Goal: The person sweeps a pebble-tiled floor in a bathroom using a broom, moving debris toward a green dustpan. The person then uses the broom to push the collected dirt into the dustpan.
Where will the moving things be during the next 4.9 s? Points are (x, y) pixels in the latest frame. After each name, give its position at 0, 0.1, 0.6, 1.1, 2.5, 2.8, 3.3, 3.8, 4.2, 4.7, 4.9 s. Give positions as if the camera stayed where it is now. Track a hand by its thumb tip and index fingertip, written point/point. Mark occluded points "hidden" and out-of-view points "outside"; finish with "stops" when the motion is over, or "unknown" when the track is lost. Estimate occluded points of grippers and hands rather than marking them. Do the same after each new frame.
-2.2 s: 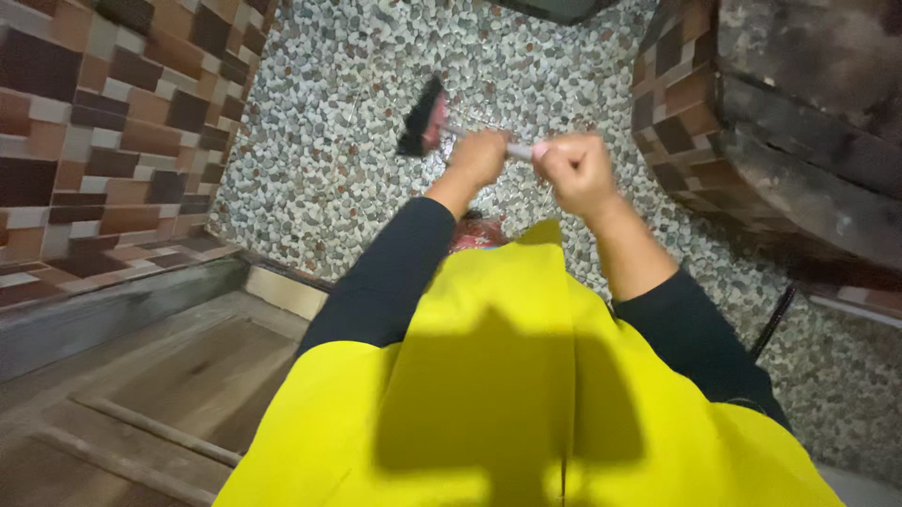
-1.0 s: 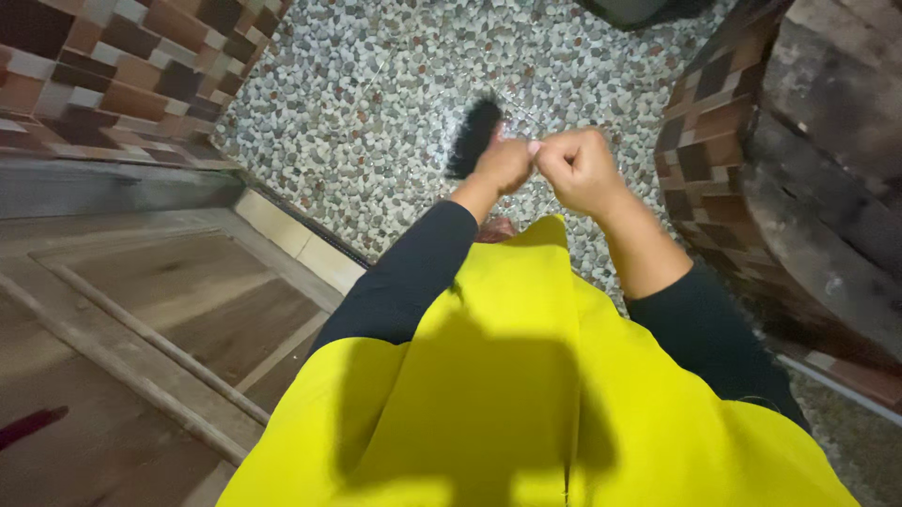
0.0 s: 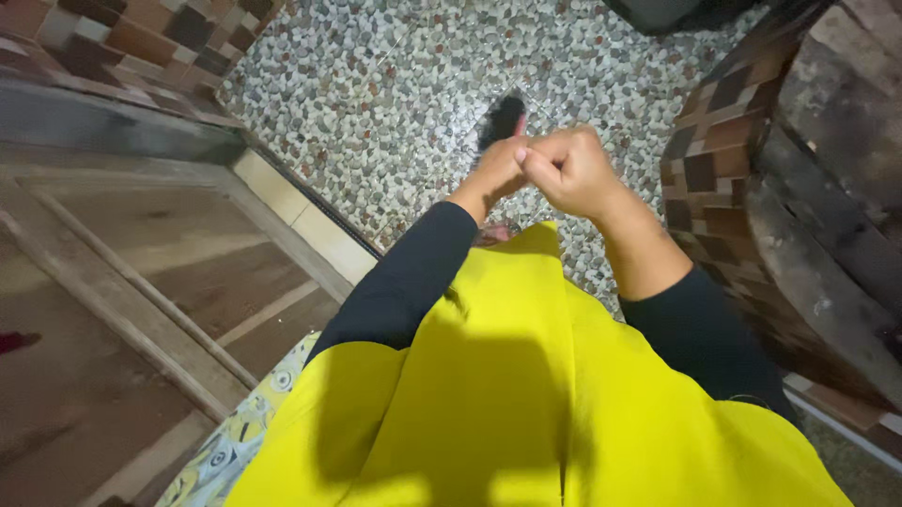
broom with red head, black bristles and gray handle: (506, 121) (539, 112) (350, 171) (459, 128) (381, 171) (476, 108) (455, 158) (571, 94) (465, 190) (593, 111) (522, 104)
left hand: (549, 154)/(554, 144) (556, 154)/(563, 139) (436, 166)/(435, 160) (503, 152)/(501, 160) (473, 181)/(469, 176) (516, 156)/(516, 151) (532, 168)/(529, 163) (608, 129)/(607, 122) (544, 187)/(536, 177) (619, 153)/(616, 147) (594, 139)/(601, 129)
right hand: (523, 153)/(539, 171) (520, 154)/(545, 178) (471, 121)/(484, 157) (470, 142)/(505, 166) (471, 137)/(491, 174) (495, 160)/(529, 183) (593, 134)/(591, 164) (664, 119)/(679, 151) (614, 127)/(614, 159) (676, 142)/(687, 177) (737, 129)/(712, 172)

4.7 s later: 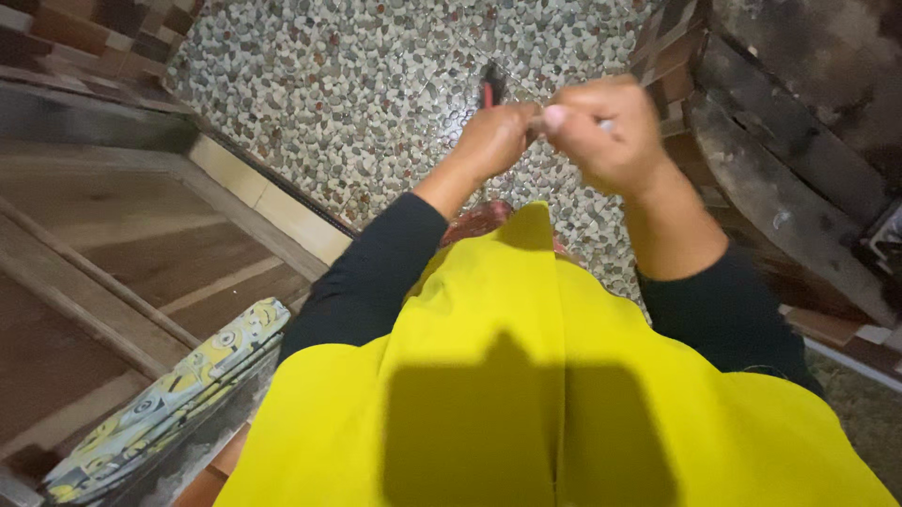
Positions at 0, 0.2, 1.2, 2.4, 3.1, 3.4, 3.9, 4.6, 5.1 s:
broom with red head, black bristles and gray handle: (489, 93) (418, 98) (457, 19) outside outside (645, 58) (717, 136) (704, 192) (581, 88)
left hand: (536, 129)/(534, 124) (511, 119)/(516, 109) (536, 64)/(545, 57) (547, 17)/(551, 19) (664, 66)/(677, 65) (648, 148)/(663, 147) (700, 234)/(719, 231) (693, 249)/(705, 244) (619, 147)/(623, 144)
right hand: (552, 115)/(576, 147) (607, 92)/(599, 138) (625, 40)/(606, 85) outside/(586, 24) (748, 83)/(710, 95) (726, 144)/(696, 167) (891, 317)/(826, 339) (818, 242)/(786, 273) (736, 160)/(708, 189)

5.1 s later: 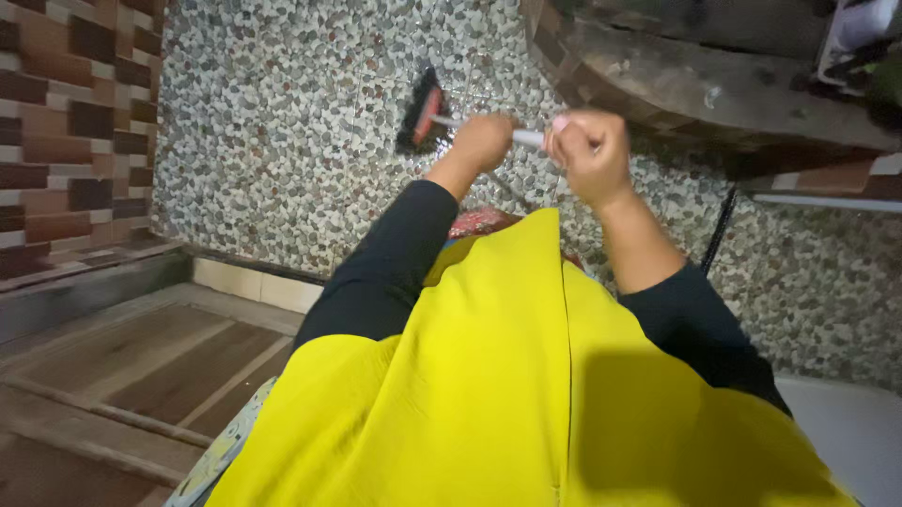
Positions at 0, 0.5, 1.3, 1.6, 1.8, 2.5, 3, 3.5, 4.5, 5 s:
broom with red head, black bristles and gray handle: (427, 115) (481, 124) (504, 122) (390, 179) (372, 196) (340, 185) (372, 167) (315, 210) (312, 252) (357, 188)
left hand: (508, 137)/(512, 132) (543, 163)/(543, 152) (536, 173)/(541, 151) (490, 174)/(486, 171) (465, 181)/(462, 180) (434, 170)/(433, 165) (435, 176)/(435, 170) (398, 197)/(398, 192) (384, 211)/(383, 209) (424, 194)/(423, 193)
right hand: (561, 124)/(558, 158) (573, 126)/(593, 174) (483, 165)/(511, 185) (516, 147)/(555, 174) (479, 153)/(505, 179) (428, 134)/(466, 165) (372, 185)/(391, 191) (338, 156)/(385, 175) (339, 171)/(372, 187) (360, 218)/(391, 215)

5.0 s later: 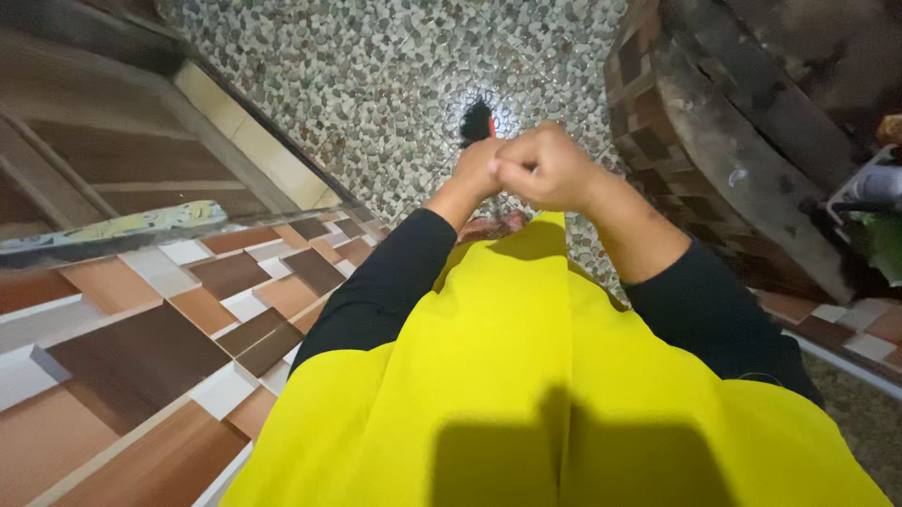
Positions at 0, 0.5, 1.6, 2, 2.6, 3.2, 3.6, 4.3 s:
broom with red head, black bristles and gray handle: (481, 124) (434, 176) (589, 120) (670, 95) (685, 157) (634, 140) (706, 209) (617, 160)
left hand: (523, 164)/(518, 160) (506, 180)/(504, 174) (608, 159)/(622, 154) (699, 134)/(720, 132) (672, 220)/(693, 217) (660, 215)/(667, 209) (687, 270)/(702, 262) (656, 219)/(663, 210)
right hand: (498, 165)/(523, 178) (553, 141)/(561, 171) (661, 125)/(655, 149) outside/(846, 191) (773, 205)/(753, 224) (824, 264)/(792, 303) (733, 269)/(730, 285) (739, 233)/(736, 253)

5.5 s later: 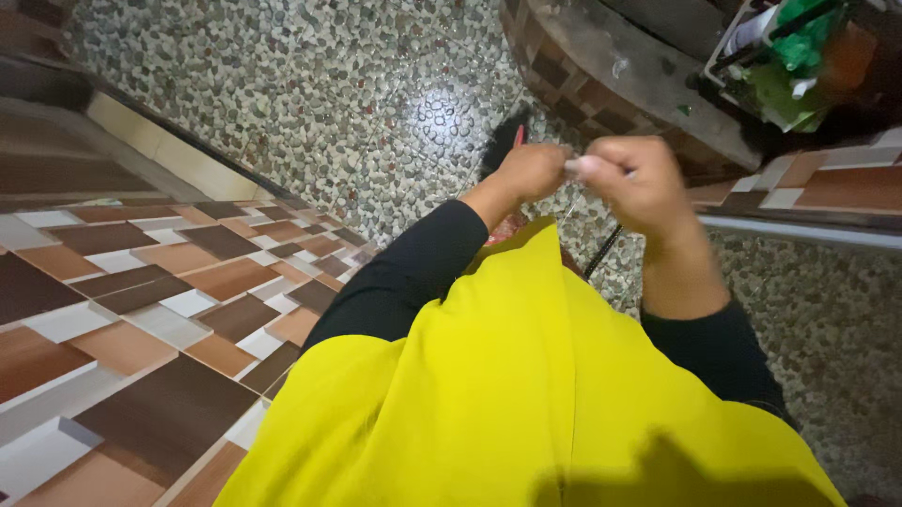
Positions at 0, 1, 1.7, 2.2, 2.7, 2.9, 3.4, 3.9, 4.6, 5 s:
broom with red head, black bristles and gray handle: (510, 139) (515, 131) (485, 126) (470, 72) (542, 132) (602, 172) (506, 98) (613, 173) (486, 136) (443, 130)
left hand: (563, 176)/(563, 167) (541, 177)/(542, 169) (532, 161)/(540, 151) (556, 109)/(563, 105) (575, 174)/(581, 169) (597, 183)/(597, 181) (559, 146)/(564, 141) (597, 191)/(597, 185) (528, 174)/(531, 162) (516, 165)/(514, 158)
right hand: (581, 166)/(599, 194) (546, 155)/(552, 182) (556, 140)/(560, 166) (694, 110)/(672, 153) (598, 132)/(597, 157) (637, 142)/(631, 178) (647, 139)/(632, 169) (644, 148)/(643, 187) (526, 169)/(538, 182) (578, 146)/(586, 181)

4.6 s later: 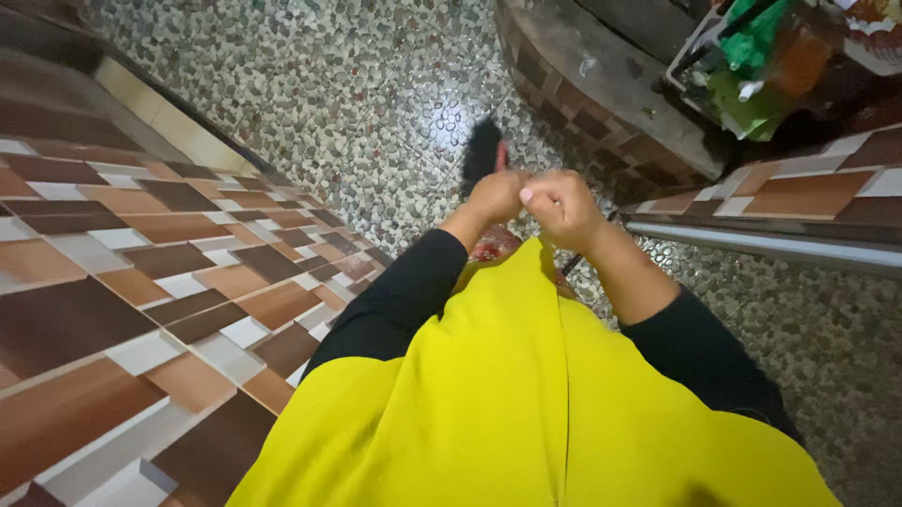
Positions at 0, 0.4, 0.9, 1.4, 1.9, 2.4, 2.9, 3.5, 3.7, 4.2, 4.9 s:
broom with red head, black bristles and gray handle: (489, 154) (446, 147) (404, 161) (394, 158) (392, 125) (485, 136) (477, 143) (458, 155) (409, 153) (464, 147) (442, 176)
left hand: (528, 192)/(532, 180) (517, 184)/(515, 177) (474, 183)/(477, 170) (479, 178)/(482, 172) (459, 167)/(461, 160) (544, 180)/(545, 172) (542, 180)/(543, 175) (539, 195)/(541, 188) (495, 179)/(498, 172) (521, 181)/(526, 177) (498, 207)/(495, 198)
right hand: (527, 193)/(538, 206) (580, 182)/(586, 214) (483, 170)/(490, 194) (542, 163)/(545, 201) (474, 183)/(476, 193) (591, 178)/(585, 213) (571, 175)/(572, 202) (621, 184)/(621, 219) (544, 159)/(554, 189) (540, 187)/(560, 207) (480, 216)/(495, 221)

